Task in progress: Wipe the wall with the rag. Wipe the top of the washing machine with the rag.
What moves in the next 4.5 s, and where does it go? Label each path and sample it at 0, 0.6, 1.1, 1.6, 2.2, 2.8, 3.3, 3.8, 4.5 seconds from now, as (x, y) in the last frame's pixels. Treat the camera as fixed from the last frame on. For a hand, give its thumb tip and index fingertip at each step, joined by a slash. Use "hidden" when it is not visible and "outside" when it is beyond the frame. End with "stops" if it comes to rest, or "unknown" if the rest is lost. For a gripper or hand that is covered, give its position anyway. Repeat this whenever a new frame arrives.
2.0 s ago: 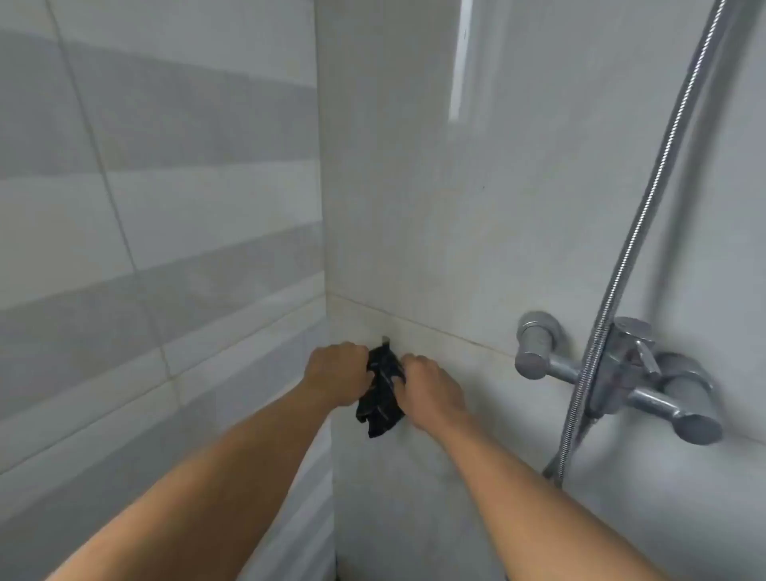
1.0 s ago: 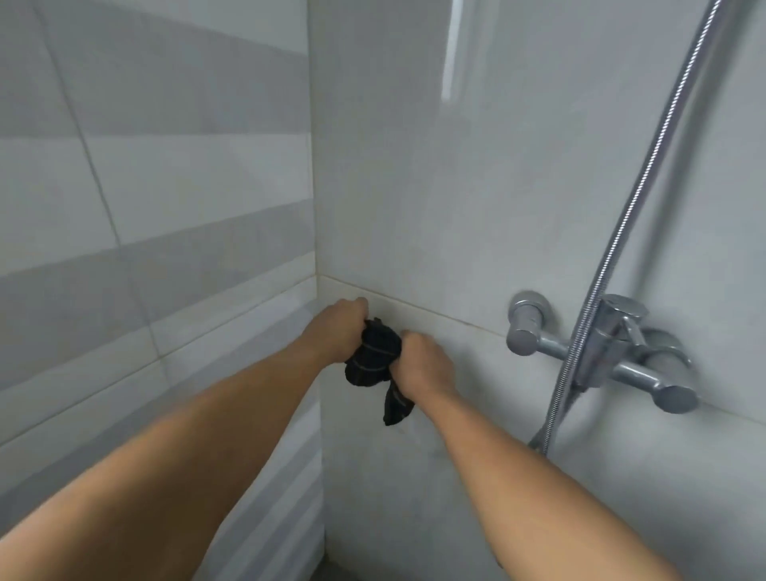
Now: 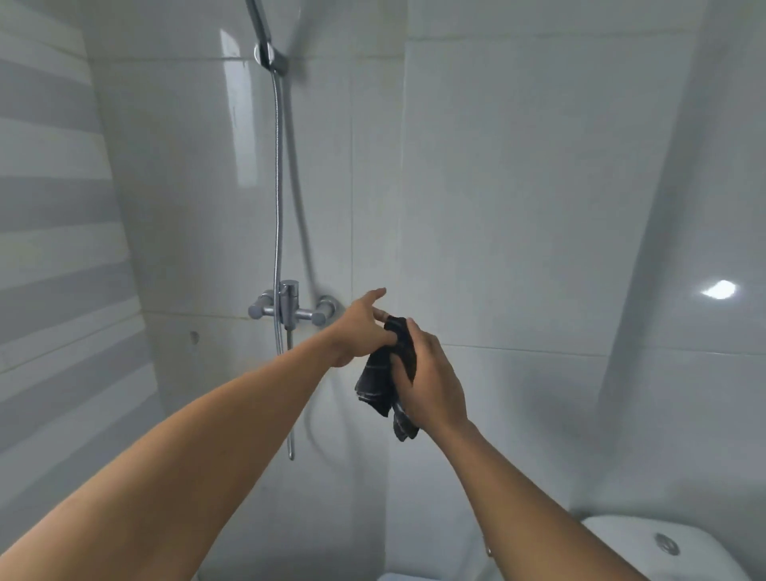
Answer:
dark striped rag: (385, 371) (461, 383) (429, 516) outside outside outside outside outside (401, 580)
left hand: (391, 340)/(383, 292) (453, 334)/(433, 303) (397, 511)/(392, 472) outside outside outside outside stops
right hand: (396, 355)/(409, 319) (456, 410)/(467, 352) (441, 538)/(429, 489) outside/(387, 572) outside outside/(380, 573) outside/(388, 578) outside outside/(380, 574)

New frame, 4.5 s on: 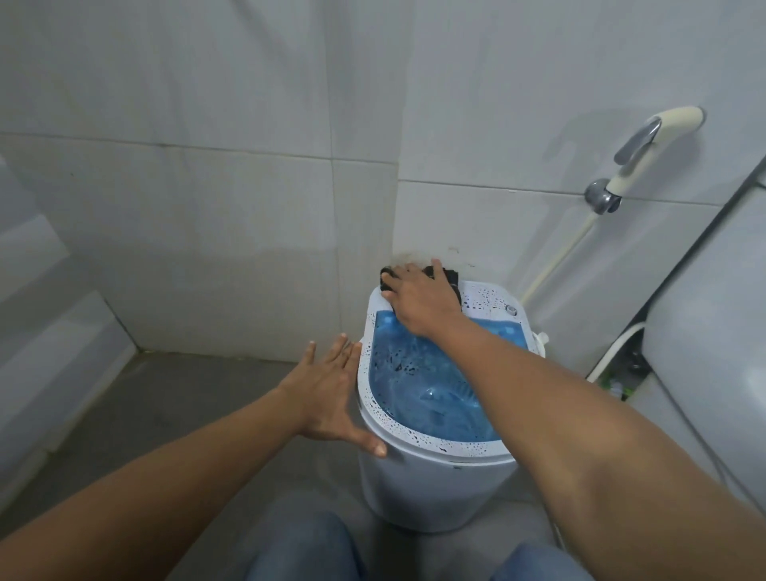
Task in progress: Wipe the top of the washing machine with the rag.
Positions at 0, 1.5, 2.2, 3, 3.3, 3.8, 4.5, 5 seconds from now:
dark striped rag: (421, 279) (469, 243) (492, 292) (494, 285) (515, 295) (492, 298) (516, 322) (532, 344)
right hand: (388, 293)/(384, 277) (476, 257)/(458, 229) (450, 287)/(463, 278) (462, 295)/(478, 279) (492, 303)/(506, 291) (467, 315)/(462, 292) (512, 303)/(504, 310) (517, 341)/(516, 329)

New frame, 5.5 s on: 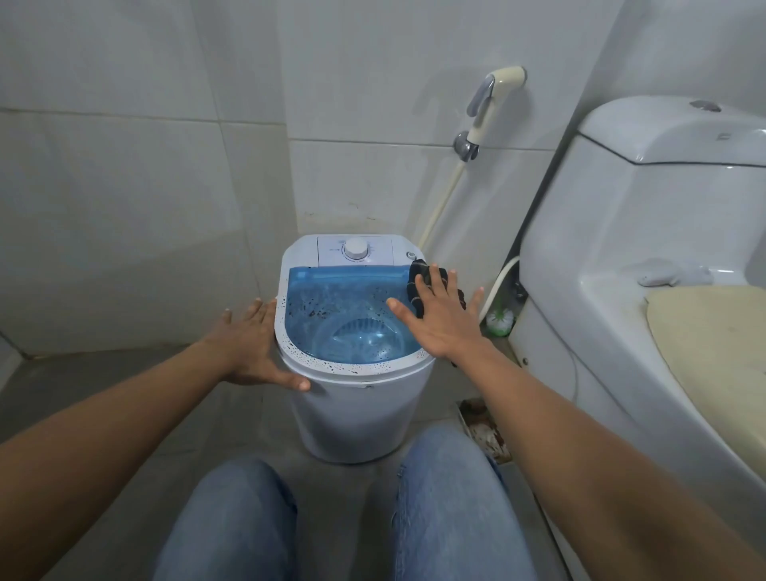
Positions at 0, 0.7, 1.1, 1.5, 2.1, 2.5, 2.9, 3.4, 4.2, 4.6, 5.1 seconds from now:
dark striped rag: (431, 287) (454, 345) (449, 369) (434, 372) (383, 352) (343, 387) (336, 377) (298, 372) (282, 313) (294, 274) (312, 258)
left hand: (310, 384)/(287, 297) (310, 382)/(289, 297) (313, 385)/(289, 297) (311, 385)/(287, 298) (300, 397)/(284, 299) (292, 406)/(281, 297) (270, 409)/(258, 299) (254, 412)/(238, 298) (256, 407)/(226, 294) (277, 418)/(253, 307) (279, 409)/(269, 301)
right hand: (391, 300)/(419, 274) (393, 287)/(403, 252) (392, 304)/(419, 266) (375, 322)/(411, 273) (280, 356)/(324, 298) (315, 376)/(306, 319) (306, 380)/(307, 318) (264, 349)/(269, 299) (272, 280)/(280, 253) (295, 249)/(299, 226) (264, 266)/(289, 243)

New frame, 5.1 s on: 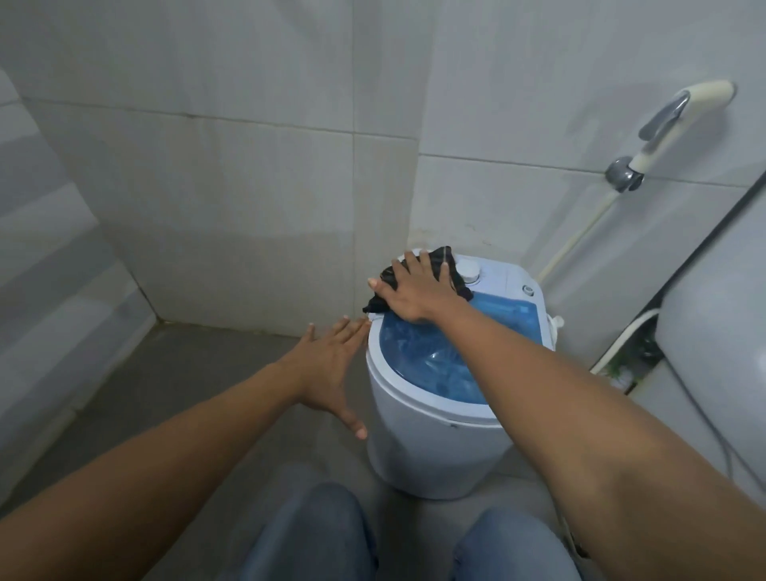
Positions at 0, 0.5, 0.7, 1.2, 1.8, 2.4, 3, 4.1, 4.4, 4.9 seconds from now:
dark striped rag: (419, 278) (428, 290) (445, 304) (491, 314) (411, 310) (448, 329) (526, 332) (465, 386) (514, 384) (537, 340)
left hand: (365, 434)/(371, 316) (364, 432)/(370, 318) (360, 430)/(371, 319) (364, 434)/(371, 321) (363, 435)/(373, 320) (362, 437)/(372, 320) (368, 447)/(376, 327) (370, 446)/(375, 325) (370, 445)/(377, 326) (379, 453)/(380, 327)
right hand: (372, 279)/(396, 258) (384, 291)/(414, 271) (399, 303)/(430, 285) (469, 306)/(488, 286) (395, 308)/(400, 315) (415, 333)/(418, 307) (509, 343)/(503, 317) (433, 405)/(438, 364) (491, 390)/(501, 357) (541, 333)/(539, 327)

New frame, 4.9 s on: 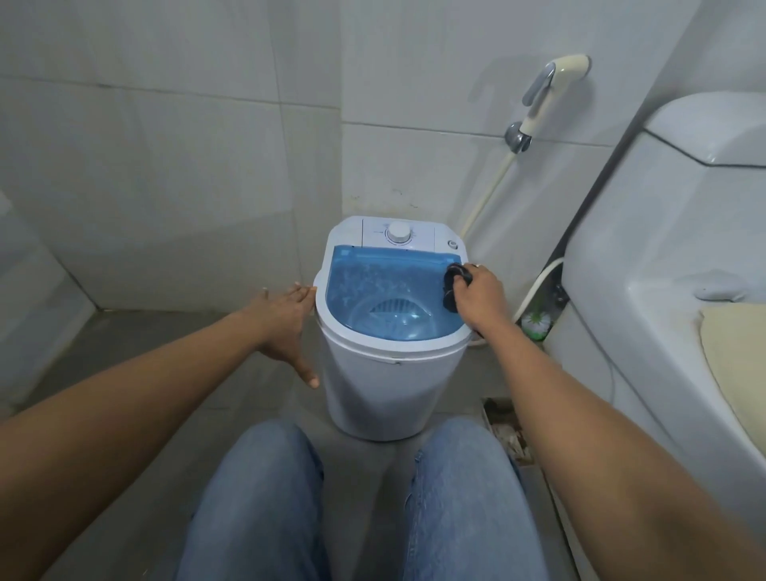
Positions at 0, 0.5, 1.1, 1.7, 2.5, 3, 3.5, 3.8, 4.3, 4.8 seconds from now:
dark striped rag: (456, 285) (365, 267) (357, 236) (412, 268) (434, 243) (450, 272) (439, 329) (395, 334) (343, 336) (365, 329)
left hand: (322, 386)/(320, 285) (319, 381)/(321, 284) (318, 382)/(320, 284) (323, 381)/(322, 283) (324, 380)/(324, 282) (324, 381)/(322, 284) (322, 382)/(323, 284) (317, 383)/(323, 285) (299, 382)/(311, 281) (349, 353)/(348, 293)
right hand: (458, 278)/(458, 275) (335, 265)/(348, 240) (338, 235)/(353, 217) (384, 265)/(404, 251) (414, 233)/(439, 221) (436, 258)/(461, 254) (418, 326)/(441, 303) (367, 346)/(380, 313) (315, 346)/(322, 305) (368, 286)/(357, 279)

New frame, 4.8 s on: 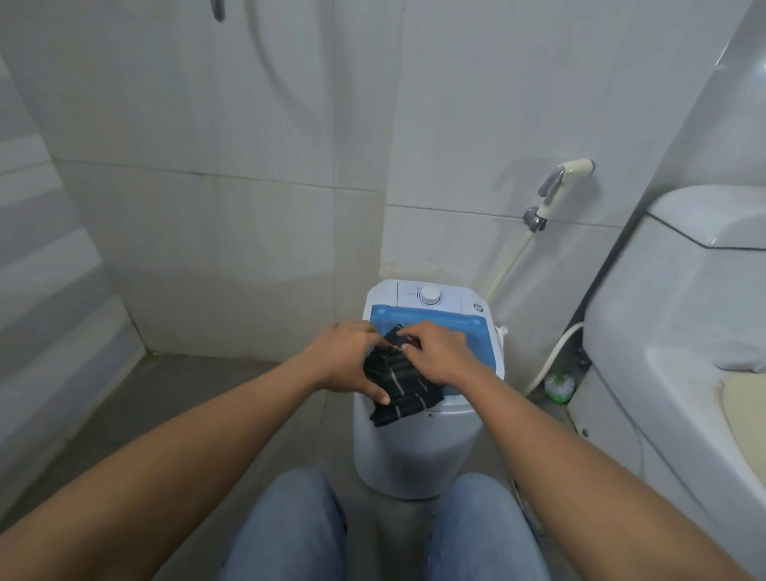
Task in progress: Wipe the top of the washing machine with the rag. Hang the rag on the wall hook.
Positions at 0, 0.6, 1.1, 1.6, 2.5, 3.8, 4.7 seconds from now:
dark striped rag: (401, 381) (400, 369) (404, 309) (403, 209) hidden outside outside
left hand: (388, 402)/(387, 348) (391, 362)/(388, 362) (400, 261)/(403, 285) (384, 198)/(394, 205) unknown
right hand: (405, 342)/(395, 335) (416, 403)/(408, 362) (417, 270)/(419, 281) (448, 154)/(442, 170) unknown

